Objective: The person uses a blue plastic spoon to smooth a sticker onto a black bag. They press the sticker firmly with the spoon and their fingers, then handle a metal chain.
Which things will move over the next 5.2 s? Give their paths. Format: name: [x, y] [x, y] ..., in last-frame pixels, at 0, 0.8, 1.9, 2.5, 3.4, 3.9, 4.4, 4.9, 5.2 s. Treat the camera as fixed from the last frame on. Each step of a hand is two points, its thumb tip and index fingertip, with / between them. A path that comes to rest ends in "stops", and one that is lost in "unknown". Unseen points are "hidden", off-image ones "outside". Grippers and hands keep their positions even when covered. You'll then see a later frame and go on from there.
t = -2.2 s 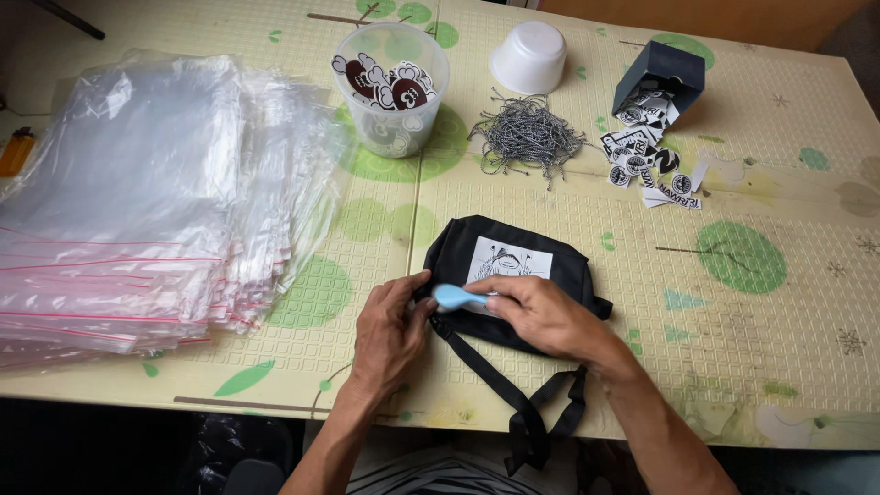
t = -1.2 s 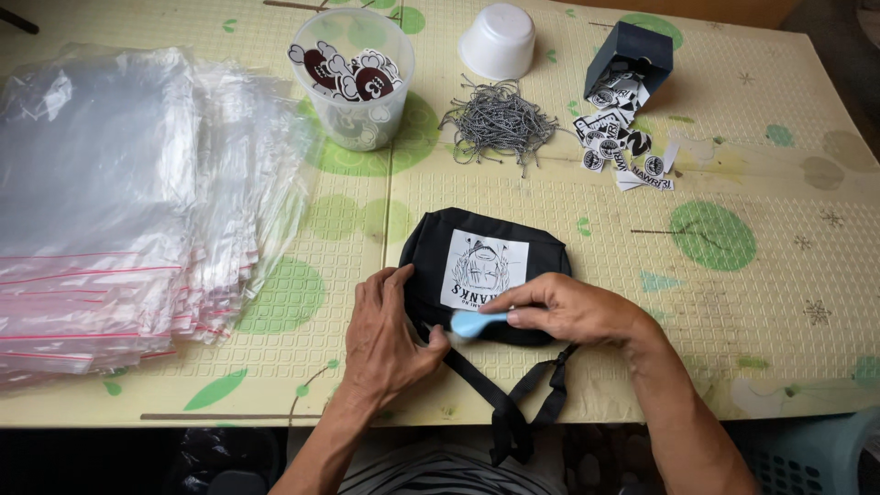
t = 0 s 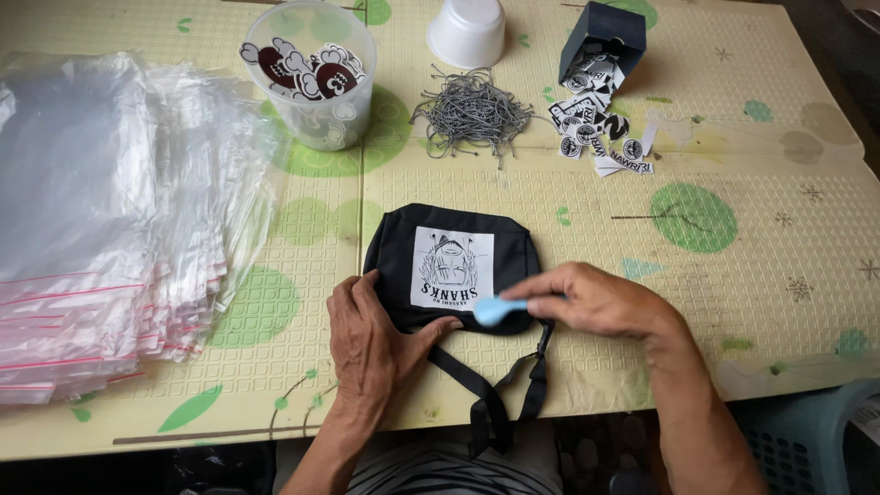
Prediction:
light blue spoon-shaped brush: [505, 308] [552, 265] [566, 297] [550, 270] [607, 250] [574, 291] [552, 305] [578, 288] [550, 287]
left hand: [452, 322]/[374, 273] [431, 329]/[374, 273] [440, 314]/[372, 276] [434, 302]/[371, 277] [541, 296]/[535, 276] [520, 257]/[517, 276] [509, 253]/[508, 274] [542, 295]/[522, 262] [522, 285]/[512, 261]
right hand: [532, 308]/[508, 302] [585, 279]/[561, 266] [597, 317]/[571, 297] [545, 304]/[548, 286] [597, 265]/[603, 278] [594, 313]/[590, 281] [572, 327]/[549, 309] [586, 301]/[575, 271] [566, 310]/[556, 279]

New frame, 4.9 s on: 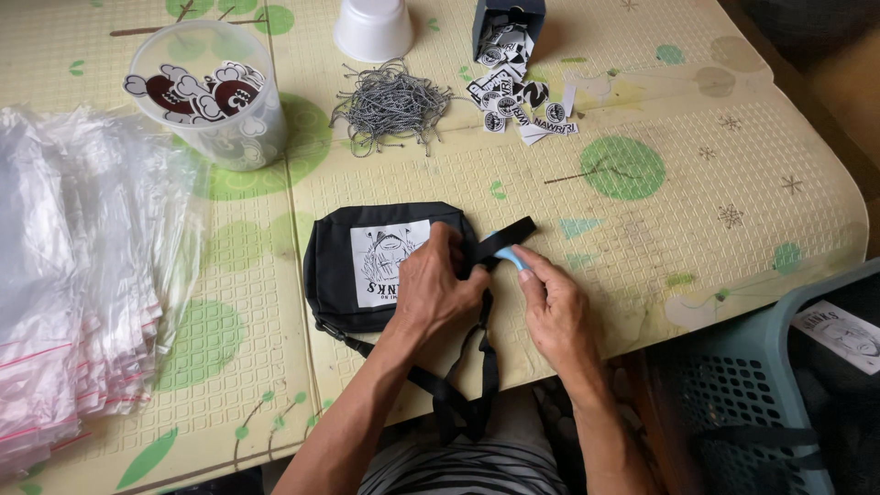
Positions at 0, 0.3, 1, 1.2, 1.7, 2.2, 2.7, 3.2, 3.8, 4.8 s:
light blue spoon-shaped brush: [514, 258] [485, 262] [473, 281] [481, 255] [579, 241] [579, 227] [595, 253] [564, 229] [380, 195] [316, 222]
left hand: [481, 272]/[458, 244] [462, 266]/[450, 245] [440, 252]/[435, 232] [443, 252]/[441, 235] [456, 258]/[453, 241] [485, 269]/[487, 263] [488, 276]/[489, 267] [467, 287]/[448, 262] [425, 300]/[387, 277] [422, 298]/[384, 268]
right hand: [523, 269]/[509, 243] [504, 282]/[489, 254] [495, 305]/[481, 276] [498, 270]/[484, 243] [527, 276]/[565, 258] [551, 275]/[584, 228] [607, 288]/[600, 260] [578, 261]/[571, 228] [405, 214]/[383, 202] [351, 221]/[318, 217]

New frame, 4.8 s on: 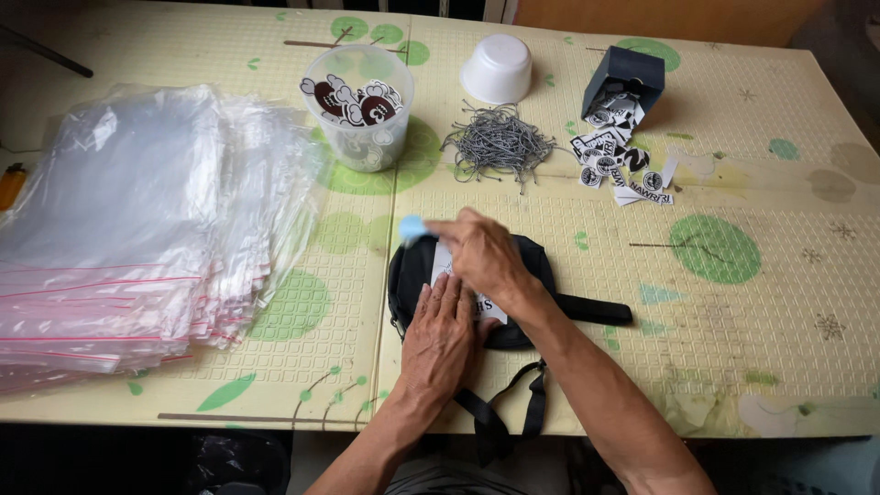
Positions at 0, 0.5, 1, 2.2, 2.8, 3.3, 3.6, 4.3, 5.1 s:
light blue spoon-shaped brush: [419, 228] [472, 204] [466, 206] [573, 228] [524, 227] [545, 254] [565, 286] [675, 302] [554, 314]
black strap bag with white printed patch: [469, 289] [474, 281] [472, 284] [464, 282] [468, 282] [466, 284] [484, 274] stops
left hand: [495, 320]/[466, 284] [420, 248]/[407, 226] [436, 279]/[441, 263] [541, 222]/[502, 231] [512, 248]/[494, 240] [514, 240]/[508, 237] [532, 223]/[525, 230] [553, 266]/[539, 229] [508, 275]/[495, 277]
right hand: [450, 234]/[422, 224] [485, 224]/[477, 198] [479, 223]/[466, 199] [592, 250]/[583, 223] [541, 243]/[525, 219] [572, 265]/[546, 244] [591, 315]/[561, 285] [685, 343]/[685, 304] [570, 345]/[560, 312]

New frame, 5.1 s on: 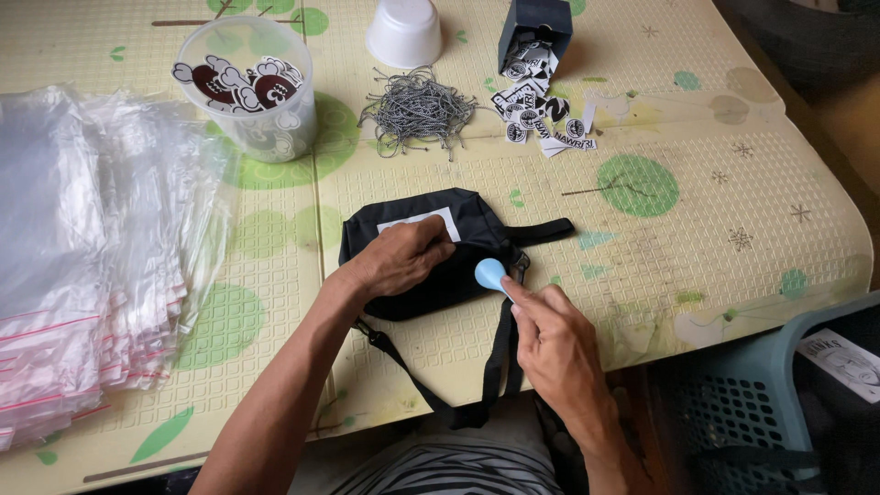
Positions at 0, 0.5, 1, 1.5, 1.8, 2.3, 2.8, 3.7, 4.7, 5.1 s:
light blue spoon-shaped brush: [498, 281] [391, 322] [498, 267] [536, 246] [534, 316] [546, 278] [576, 266] [603, 249] stops
left hand: [448, 248]/[436, 253] [442, 239]/[431, 251] [438, 234]/[423, 251] [437, 237]/[433, 254] [448, 255]/[425, 269] [445, 270]/[450, 265] [447, 275]/[450, 264] [438, 253]/[432, 265] [430, 228]/[429, 257] [429, 235]/[422, 264]
right hand: [518, 308]/[504, 277] [406, 350]/[396, 316] [515, 302]/[508, 268] [555, 282]/[543, 253] [560, 336]/[541, 305] [564, 305]/[556, 272] [582, 290]/[588, 258] [373, 317]/[385, 319] [361, 306]/[373, 309] [408, 319]/[415, 328]

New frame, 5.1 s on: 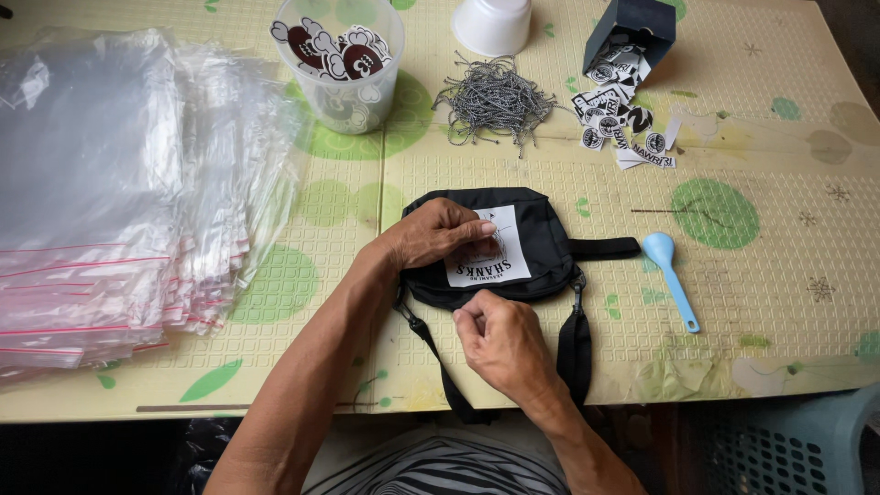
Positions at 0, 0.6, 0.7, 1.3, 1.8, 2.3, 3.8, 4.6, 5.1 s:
black strap bag with white printed patch: [485, 247] [484, 249] [483, 246] [484, 242] [482, 239] [487, 221] stops
left hand: [499, 233]/[484, 261] [512, 299]/[489, 276] [527, 319]/[501, 271] [516, 275]/[509, 274] [513, 278]/[510, 268] [534, 267]/[519, 244] [536, 258]/[521, 236] [530, 255]/[519, 237] [521, 238]/[514, 230]
right hand: [459, 313]/[464, 323] [577, 316]/[589, 328] [567, 328]/[589, 334] [535, 283]/[535, 286] [559, 253]/[563, 236] [560, 240]/[571, 230] [560, 235]/[569, 206] [502, 306]/[526, 294] [525, 253]/[535, 252]

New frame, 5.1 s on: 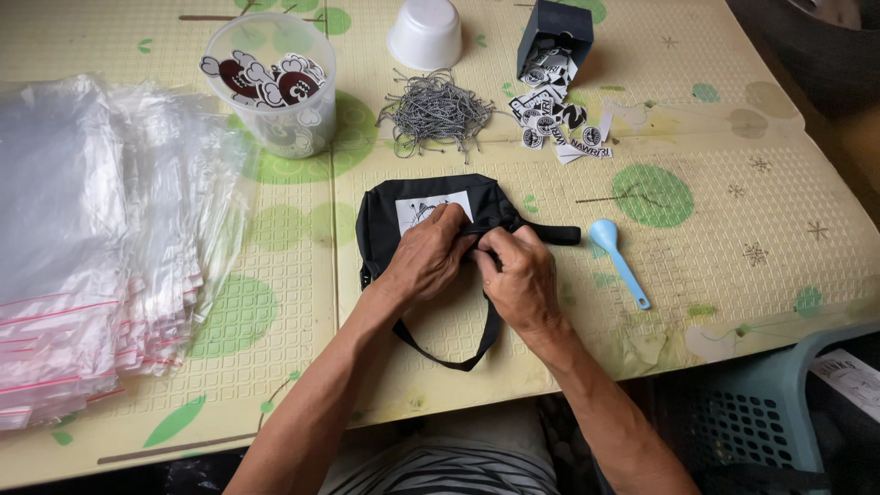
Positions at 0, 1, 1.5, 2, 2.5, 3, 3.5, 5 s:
left hand: [471, 238]/[464, 232] [463, 262]/[461, 241] [465, 272]/[469, 262] [464, 271]/[468, 256] [468, 275]/[476, 260] [467, 276]/[471, 264] [474, 281]/[478, 263] [480, 256]/[483, 234]
right hand: [477, 253]/[484, 250] [474, 254]/[488, 264] [515, 249]/[524, 216] [502, 267]/[516, 214] [522, 244]/[521, 220] [524, 259]/[520, 218] [527, 250]/[521, 204] [516, 269]/[524, 233]

